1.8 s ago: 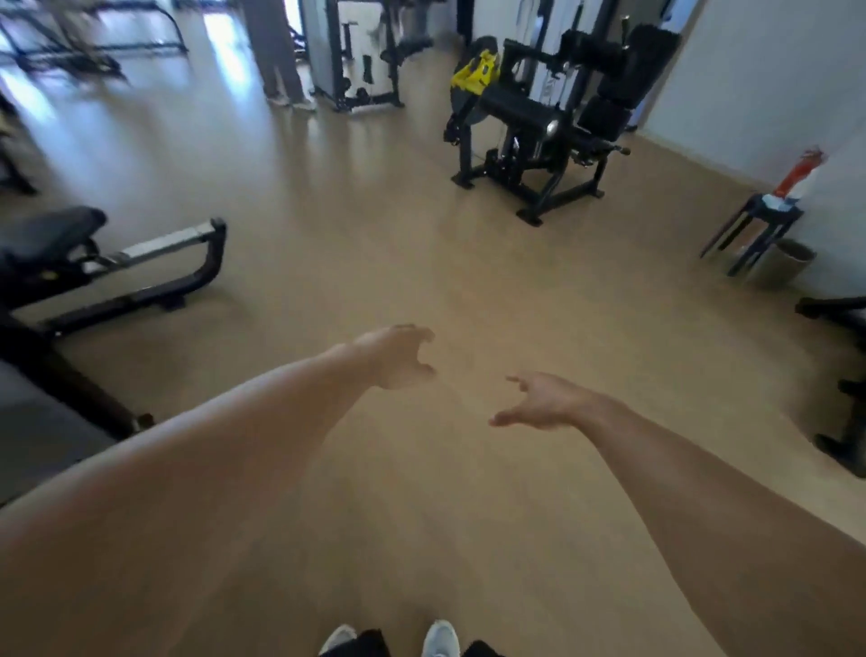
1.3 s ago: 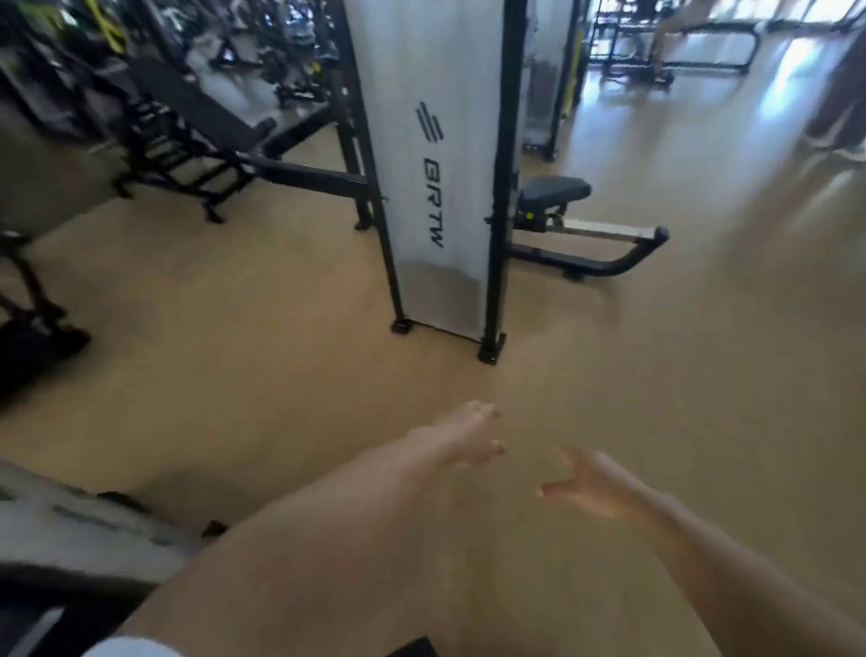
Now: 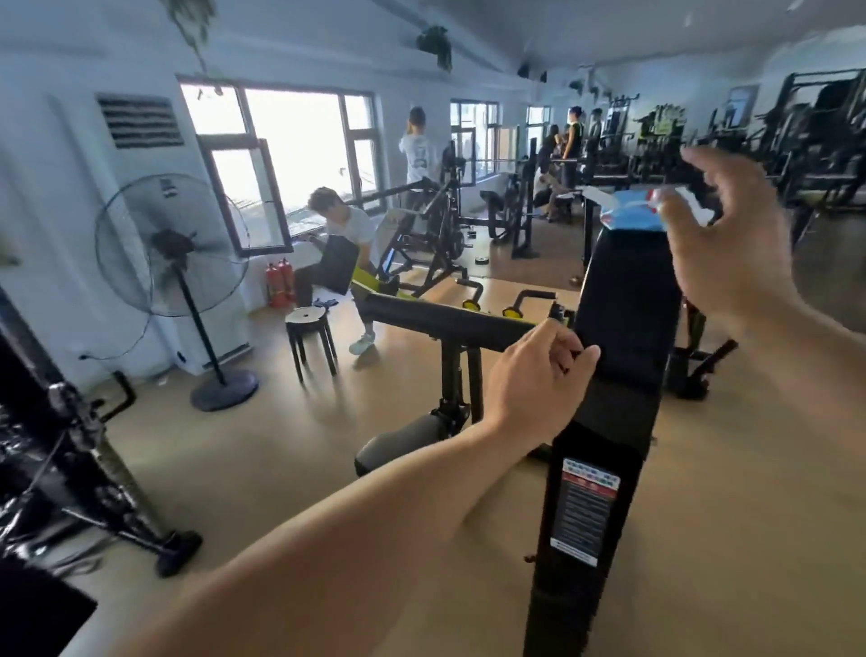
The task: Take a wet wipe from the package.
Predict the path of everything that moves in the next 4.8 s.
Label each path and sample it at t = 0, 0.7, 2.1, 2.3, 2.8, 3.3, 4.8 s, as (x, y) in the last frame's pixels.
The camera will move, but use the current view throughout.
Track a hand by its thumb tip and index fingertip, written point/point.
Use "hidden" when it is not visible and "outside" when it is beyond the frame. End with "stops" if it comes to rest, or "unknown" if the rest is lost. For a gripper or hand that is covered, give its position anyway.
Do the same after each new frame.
blue and white wet wipe package: (643, 210) (605, 212) (652, 228) (656, 230) (647, 225) (653, 231) (658, 234)
left hand: (595, 345)/(580, 355) (553, 244)/(555, 255) (628, 216)/(648, 204) (629, 217)/(652, 202) (634, 202)/(651, 206) (642, 208)/(667, 196) (653, 215)/(666, 207)
right hand: (667, 186)/(692, 146) (566, 190)/(613, 208) (639, 211)/(654, 210) (652, 210)/(662, 211) (638, 216)/(636, 215) (646, 216)/(640, 220) (632, 204)/(642, 210)

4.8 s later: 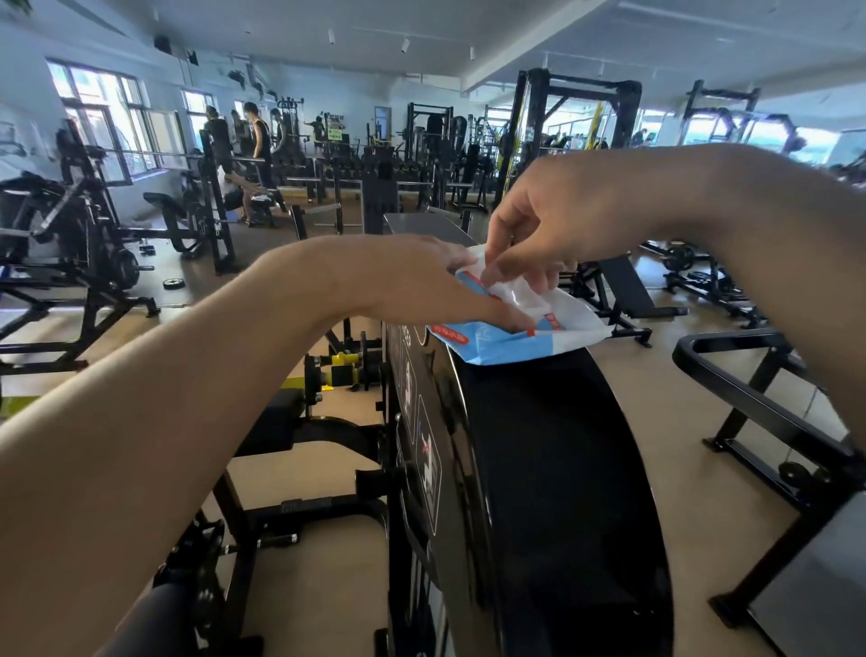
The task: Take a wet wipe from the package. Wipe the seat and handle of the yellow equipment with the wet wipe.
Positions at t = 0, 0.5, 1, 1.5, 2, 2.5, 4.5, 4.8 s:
white wet wipe: (498, 275) (494, 252) (500, 215) (606, 214) (588, 282) (632, 271) (42, 499) (54, 519)
left hand: (547, 316)/(489, 267) (554, 316)/(498, 274) (546, 317)/(515, 280) (537, 319)/(482, 257) (537, 320)/(488, 252) (519, 249)/(483, 240) (2, 482)/(26, 477) (24, 528)/(25, 525)
right hand: (477, 281)/(487, 286) (491, 239)/(491, 249) (497, 183)/(492, 184) (522, 107)/(523, 121) (464, 282)/(474, 275) (485, 278)/(477, 267) outside/(49, 448) (42, 506)/(65, 499)

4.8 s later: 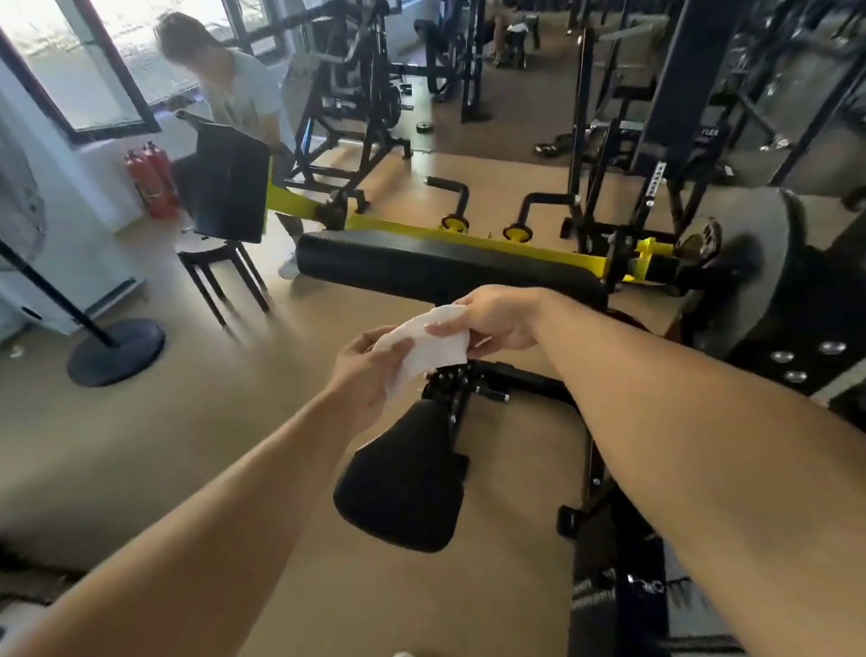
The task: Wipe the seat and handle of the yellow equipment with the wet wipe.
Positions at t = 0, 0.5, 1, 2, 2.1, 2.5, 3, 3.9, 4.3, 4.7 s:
white wet wipe: (428, 343) (434, 267) (433, 243) (425, 242) (428, 239) (425, 233) (465, 220) (431, 240) (433, 230) (433, 226)
white wet wipe piece: hidden hidden hidden hidden hidden hidden (377, 242) (410, 252) (408, 249) (404, 242)
left hand: (408, 342)/(403, 337) (416, 257)/(412, 258) (426, 226)/(426, 219) (402, 234)/(407, 230) (394, 235)/(398, 232) (365, 231)/(364, 227) (360, 234)/(364, 228) (407, 219)/(409, 236) (426, 216)/(425, 227) (412, 203)/(415, 214)
right hand: (428, 331)/(434, 327) (454, 259)/(447, 240) (429, 232)/(432, 238) (444, 230)/(442, 239) (459, 225)/(455, 232) (496, 222)/(493, 222) (483, 209)/(477, 210) (427, 237)/(434, 242) (421, 241)/(435, 249) (441, 234)/(447, 229)

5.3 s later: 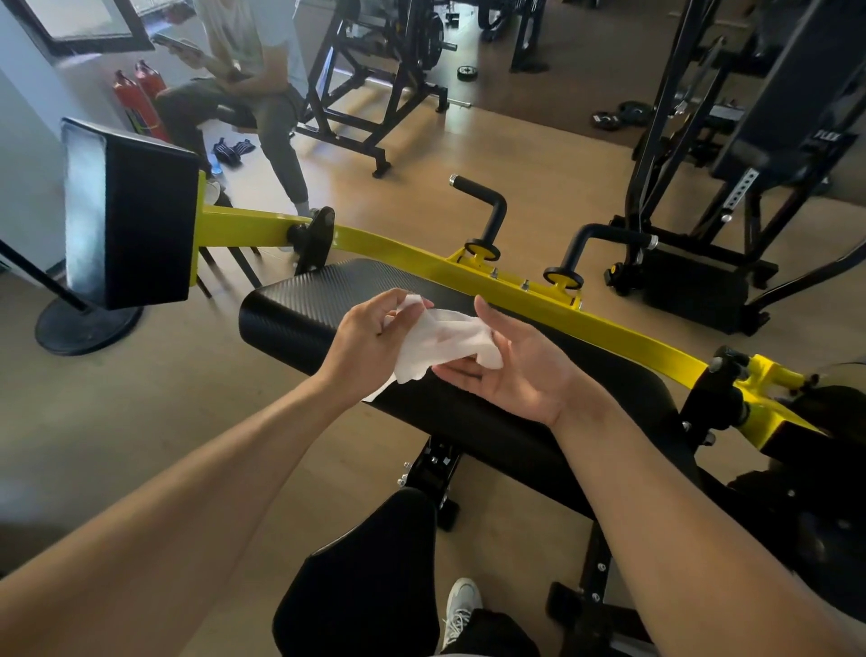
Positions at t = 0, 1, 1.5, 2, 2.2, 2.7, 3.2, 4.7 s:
white wet wipe: (449, 340) (433, 372) (414, 353) (405, 353) (385, 342) (374, 279) (394, 307) (366, 351)
white wet wipe piece: (380, 387) (355, 364) (346, 351) (325, 351) (315, 321) (303, 313) (300, 318) hidden
left hand: (415, 303)/(428, 303) (372, 310)/(369, 303) (357, 292)/(355, 291) (347, 307)/(352, 300) (291, 277)/(293, 268) (259, 266)/(266, 271) (259, 271)/(273, 278) (283, 295)/(289, 280)
right hand: (471, 307)/(442, 323) (424, 372)/(429, 348) (392, 370)/(427, 319) (377, 359)/(393, 318) (354, 346)/(372, 311) (354, 283)/(362, 265) (385, 320)/(381, 301) (345, 385)/(340, 324)

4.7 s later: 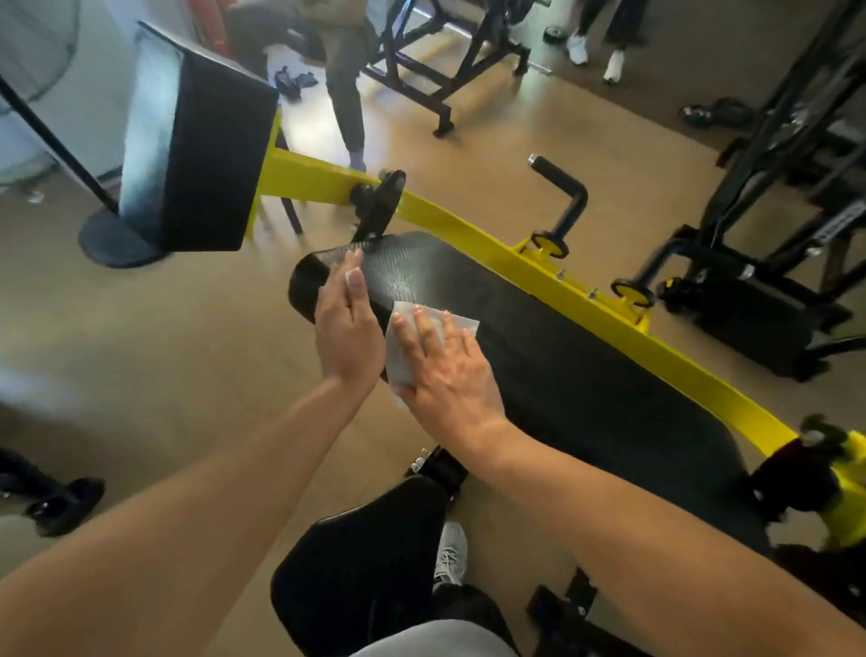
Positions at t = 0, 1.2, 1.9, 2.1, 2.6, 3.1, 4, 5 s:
white wet wipe: (425, 345) (476, 279) (430, 245) (415, 242) (442, 259) (455, 356) (561, 378) (594, 367)
white wet wipe piece: hidden (382, 287) (366, 283) (363, 285) (361, 287) (360, 303) (468, 332) (464, 325)
left hand: (351, 270)/(358, 252) (453, 259)/(449, 250) (414, 240)/(403, 233) (412, 240)/(396, 230) (422, 243)/(412, 234) (412, 288)/(419, 285) (528, 316)/(531, 312) (546, 330)/(546, 325)
right hand: (397, 377)/(403, 311) (458, 278)/(475, 262) (409, 242)/(423, 230) (380, 252)/(380, 232) (425, 263)/(436, 244) (436, 374)/(444, 316) (550, 372)/(544, 351) (584, 365)/(587, 342)

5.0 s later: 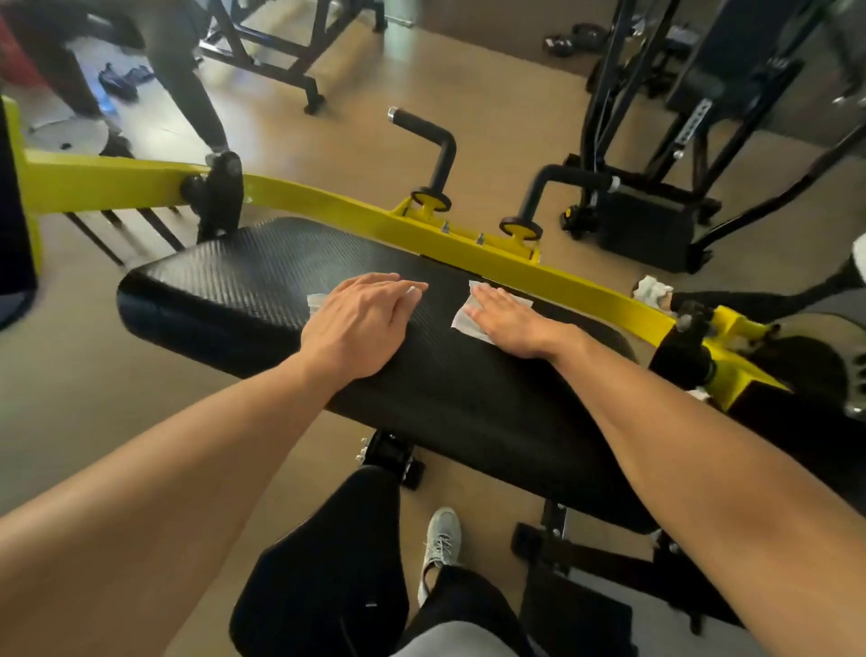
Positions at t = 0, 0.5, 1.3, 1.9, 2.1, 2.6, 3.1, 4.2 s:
white wet wipe: (487, 312) (568, 414) (498, 294) (497, 314) (519, 343) (621, 442) (592, 334) (590, 460)
white wet wipe piece: (329, 305) (364, 320) (397, 316) (407, 319) (420, 322) (445, 332) (446, 335) (513, 359)
left hand: (412, 288)/(419, 282) (455, 320)/(464, 312) (455, 276)/(456, 271) (483, 291)/(479, 287) (504, 309)/(505, 301) (536, 344)/(537, 329) (535, 328)/(532, 311) (514, 344)/(527, 336)
right hand: (475, 312)/(476, 288) (550, 417)/(554, 375) (503, 293)/(504, 284) (477, 323)/(472, 288) (507, 357)/(497, 314) (617, 447)/(625, 399) (582, 331)/(598, 314) (561, 481)/(578, 418)

